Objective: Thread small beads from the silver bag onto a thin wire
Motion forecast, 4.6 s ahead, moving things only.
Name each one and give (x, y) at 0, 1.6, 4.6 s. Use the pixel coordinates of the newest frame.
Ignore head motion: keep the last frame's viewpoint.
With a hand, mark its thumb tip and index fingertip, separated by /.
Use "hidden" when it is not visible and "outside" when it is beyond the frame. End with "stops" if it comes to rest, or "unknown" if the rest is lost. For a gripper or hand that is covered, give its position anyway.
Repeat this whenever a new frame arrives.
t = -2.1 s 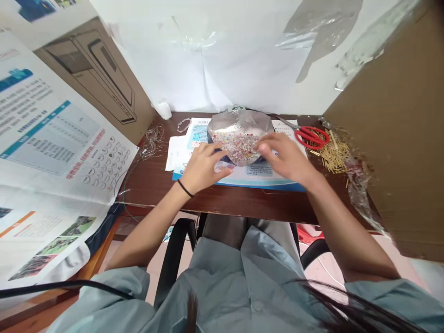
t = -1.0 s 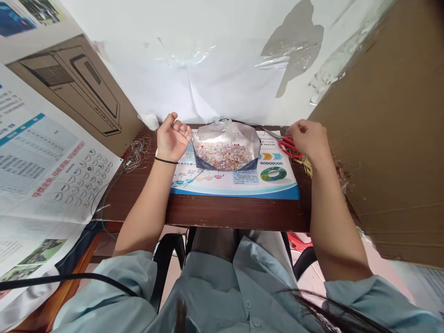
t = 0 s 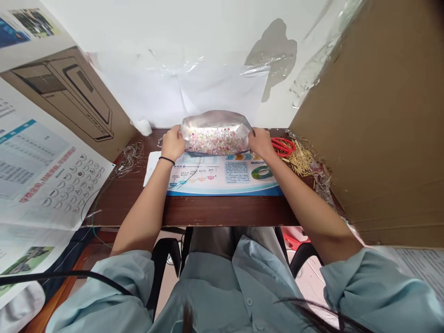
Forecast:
green thread with beads: (185, 178) (187, 180) (211, 181)
left hand: (181, 133)/(186, 130) (201, 139)/(203, 152) (166, 141)/(159, 140)

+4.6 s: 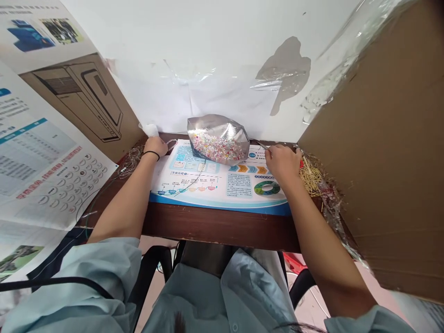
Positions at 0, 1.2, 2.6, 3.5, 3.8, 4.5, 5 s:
thin clear beading wire: (171, 145) (234, 168) (235, 162) stops
left hand: (172, 146)/(165, 146) (230, 158)/(226, 161) (234, 164)/(237, 152) (235, 164)/(236, 158) (237, 165)/(236, 158) (237, 167)/(234, 159) (236, 166)/(234, 166)
right hand: (268, 151)/(267, 156) (243, 152)/(243, 162) (237, 159)/(236, 162) stops

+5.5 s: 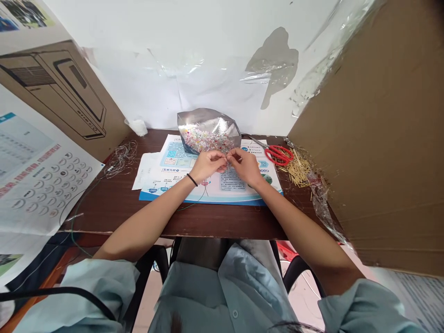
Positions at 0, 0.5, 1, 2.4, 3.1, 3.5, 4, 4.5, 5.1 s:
thin clear beading wire: (227, 160) (229, 161) (227, 157) (223, 150) (217, 125) (214, 125) (212, 125) (212, 115) (210, 96)
left hand: (227, 160)/(227, 161) (225, 157)/(225, 158) (227, 160)/(225, 161) (220, 148)/(217, 150) (214, 136)/(218, 131) (216, 130)/(217, 132) (211, 125)/(211, 133) (209, 106)/(212, 111) (208, 50)/(211, 60)
right hand: (230, 156)/(228, 160) (231, 154)/(232, 158) (229, 157)/(231, 161) (229, 147)/(230, 146) (217, 115)/(211, 104) (215, 122)/(212, 112) (216, 125)/(214, 120) (210, 121)/(210, 128) (210, 115)/(210, 118)

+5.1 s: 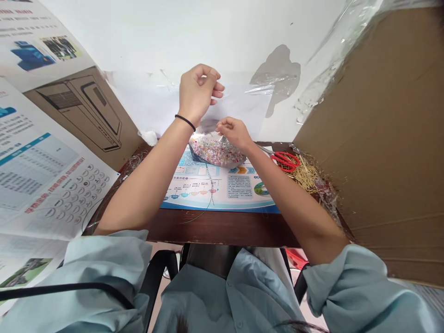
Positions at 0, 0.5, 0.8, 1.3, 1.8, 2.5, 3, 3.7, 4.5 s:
thin clear beading wire: (219, 109) (218, 117) (224, 130) (224, 157) (228, 171) (234, 170) (232, 170) (226, 169) (228, 169)
left hand: (217, 72)/(220, 80) (208, 81)/(210, 86) (216, 110)/(217, 118) (224, 182)/(222, 187) (239, 213)/(239, 218) (238, 187)/(235, 191) (238, 194)/(242, 196) (223, 162)/(225, 165) (222, 162)/(222, 157)
right hand: (218, 126)/(218, 129) (224, 134)/(223, 141) (224, 124)/(214, 144) (224, 136)/(227, 136) (216, 144)/(220, 142) (235, 155)/(232, 161) (233, 159)/(233, 166) (231, 177)/(234, 181) (235, 182)/(240, 185)

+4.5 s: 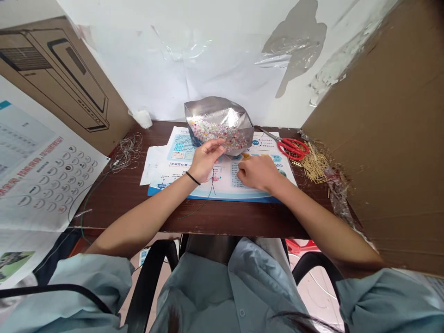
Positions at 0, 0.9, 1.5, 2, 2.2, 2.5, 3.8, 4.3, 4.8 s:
thin clear beading wire: (232, 155) (229, 154) (231, 158) (230, 156) (231, 151) (239, 146) stops
left hand: (226, 147)/(225, 142) (227, 149)/(228, 141) (232, 156)/(232, 158) (228, 154)/(228, 158) (222, 146)/(223, 150) (215, 131)/(218, 136) (226, 132)/(225, 133) (220, 133)/(220, 137) (225, 144)/(228, 146)
right hand: (239, 169)/(243, 173) (232, 156)/(232, 161) (228, 159)/(230, 163) (231, 156)/(230, 160) (235, 149)/(232, 152) (241, 145)/(238, 149) (240, 147)/(237, 153) stops

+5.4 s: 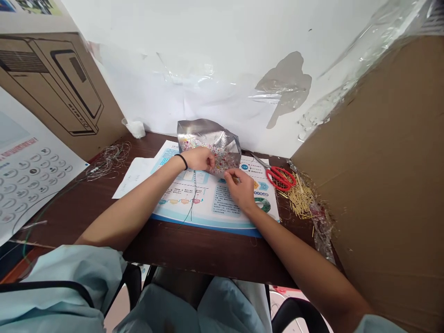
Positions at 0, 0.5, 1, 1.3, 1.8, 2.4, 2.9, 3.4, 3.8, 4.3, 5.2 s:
left hand: (208, 168)/(212, 170) (210, 167)/(211, 170) (210, 167)/(212, 169) (224, 164)/(225, 163) (219, 167)/(220, 164) (216, 165)/(218, 165) (215, 162)/(216, 162) (222, 168)/(226, 165) (223, 170)/(221, 174) (222, 171)/(218, 177) (222, 168)/(216, 176)
right hand: (226, 173)/(224, 177) (225, 174)/(223, 178) (226, 173)/(223, 177) (227, 173)/(223, 175) (228, 174)/(222, 174) (227, 173)/(224, 167) (227, 173)/(226, 175) (227, 174)/(224, 177) (226, 173)/(223, 175) (227, 173)/(223, 173) (224, 173)/(222, 169)

